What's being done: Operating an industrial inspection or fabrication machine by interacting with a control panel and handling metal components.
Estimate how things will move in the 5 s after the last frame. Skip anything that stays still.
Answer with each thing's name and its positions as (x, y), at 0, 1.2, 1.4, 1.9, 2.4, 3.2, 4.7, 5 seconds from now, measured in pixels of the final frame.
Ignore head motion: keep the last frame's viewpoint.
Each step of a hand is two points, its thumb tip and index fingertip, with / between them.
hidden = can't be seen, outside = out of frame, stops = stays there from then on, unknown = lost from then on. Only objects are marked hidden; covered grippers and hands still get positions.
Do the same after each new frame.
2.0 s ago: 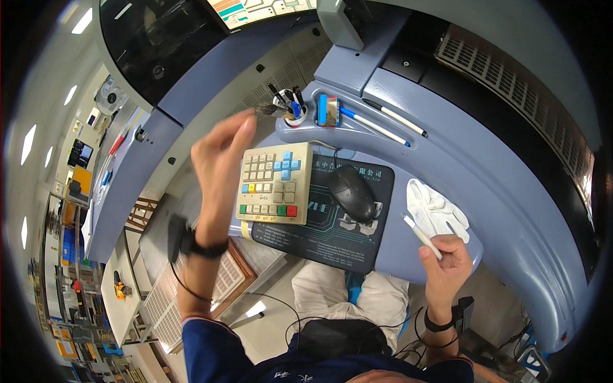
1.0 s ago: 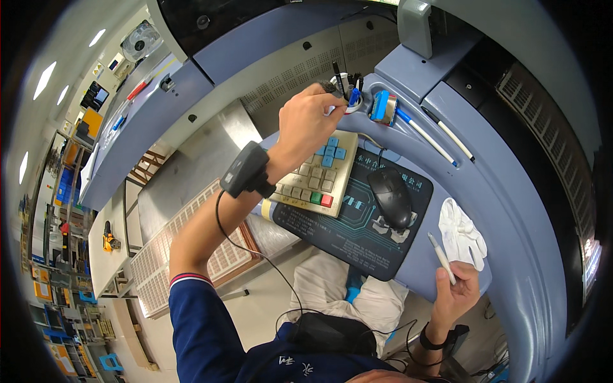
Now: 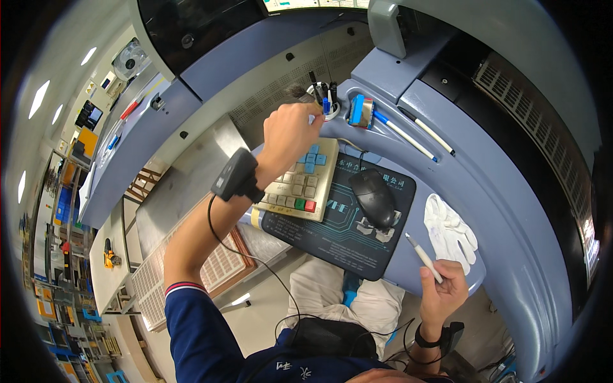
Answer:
white-handled scalpel: (424, 258) (417, 258) (417, 258) (417, 257) (427, 250) (355, 297) (350, 299) (344, 299)
left hand: (318, 121)/(318, 115) (349, 119)/(354, 114) (351, 120)/(355, 114) (353, 125)/(353, 121) (351, 231)/(366, 229) (319, 290)/(326, 282) (321, 287)/(328, 285) (318, 279)/(325, 277)

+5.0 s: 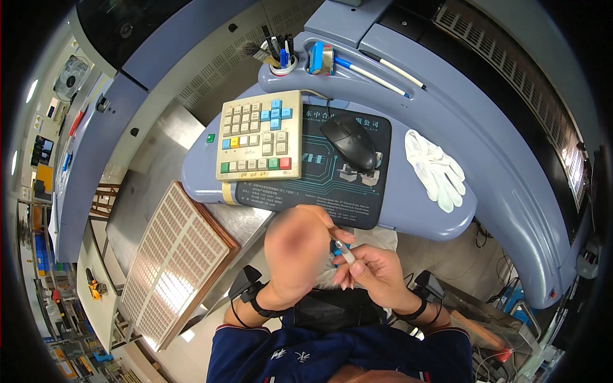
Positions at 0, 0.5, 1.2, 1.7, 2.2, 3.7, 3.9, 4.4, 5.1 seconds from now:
white-handled scalpel: (348, 256) (353, 248) (352, 248) (354, 245) (357, 246) (359, 248) (376, 253) (404, 255) (404, 257)
small metal scalpel blade: (330, 238) (330, 233) (327, 233) (327, 228) (327, 228) (339, 229) (358, 232) (387, 236) (388, 235)
left hand: (320, 238)/(324, 234) (327, 239)/(326, 227) (321, 241)/(317, 235) (324, 235)/(320, 235) (325, 234)/(318, 232) (354, 238)/(365, 237) (371, 240)/(377, 243) (396, 245)/(397, 242) (398, 242)/(398, 238)
right hand: (355, 264)/(336, 262) (350, 257)/(348, 246) (352, 257)/(353, 247) (352, 253)/(361, 245) (354, 251)/(363, 243) (358, 255)/(362, 249) (382, 244)/(370, 255) (390, 255)/(407, 248) (403, 262)/(409, 248)

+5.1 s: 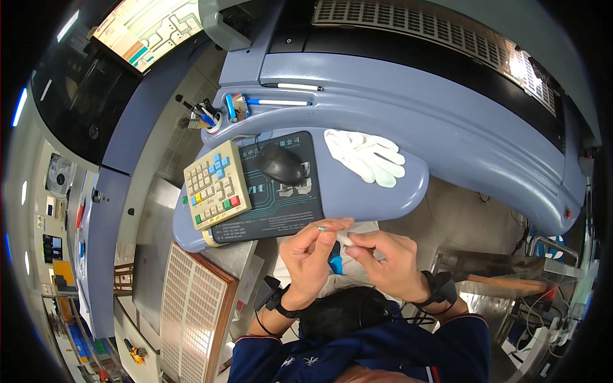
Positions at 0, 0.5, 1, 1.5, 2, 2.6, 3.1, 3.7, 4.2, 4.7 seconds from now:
white-handled scalpel: (351, 244) (346, 243) (340, 246) (349, 254) (350, 257) (349, 248) (343, 251) (490, 198) (569, 116) hidden
small metal scalpel blade: (324, 230) (314, 230) (310, 230) (317, 239) (316, 242) (319, 234) (319, 234) (454, 180) hidden hidden
left hand: (330, 232)/(340, 229) (331, 231)/(340, 228) (320, 234)/(335, 236) (331, 247)/(343, 244) (331, 252)/(345, 246) (329, 237)/(336, 231) (322, 239)/(336, 233) (410, 212)/(411, 172) (496, 93)/(490, 60) (499, 95)/(486, 61)
right hand: (353, 248)/(355, 235) (344, 249)/(354, 237) (344, 256)/(340, 251) (363, 250)/(353, 259) (356, 267)/(352, 263) (348, 256)/(356, 243) (358, 253)/(350, 261) (485, 200)/(485, 199) (555, 102)/(553, 99) (552, 99)/(551, 101)

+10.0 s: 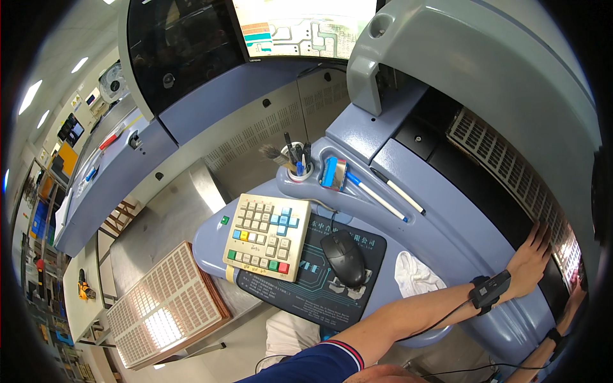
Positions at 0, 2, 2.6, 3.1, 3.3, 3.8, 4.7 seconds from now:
white-handled scalpel: hidden hidden (506, 342) (418, 300) (414, 304) stops

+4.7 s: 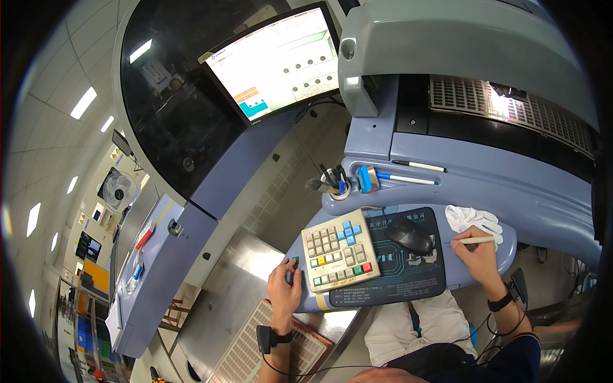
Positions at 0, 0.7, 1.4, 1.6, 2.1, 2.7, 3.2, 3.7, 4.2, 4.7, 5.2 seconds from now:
white-handled scalpel: (475, 240) (476, 245) (476, 244) (478, 246) (479, 241) (480, 245) (545, 158) (536, 101) (534, 101) stops
left hand: (297, 271)/(292, 271) (298, 275)/(292, 275) (297, 272)/(292, 268) (308, 280)/(302, 261) (310, 273)/(305, 253) (295, 269)/(290, 256) (294, 269)/(290, 261) (298, 271)/(292, 261) stops
right hand: (454, 243)/(457, 243) (455, 247)/(458, 246) (454, 246)/(457, 245) (456, 249)/(458, 248) (459, 244)/(460, 242) (458, 247)/(460, 245) (524, 156)/(525, 158) (521, 100)/(525, 96) (518, 100)/(523, 96) (518, 101)/(525, 100) (516, 102)/(524, 104)

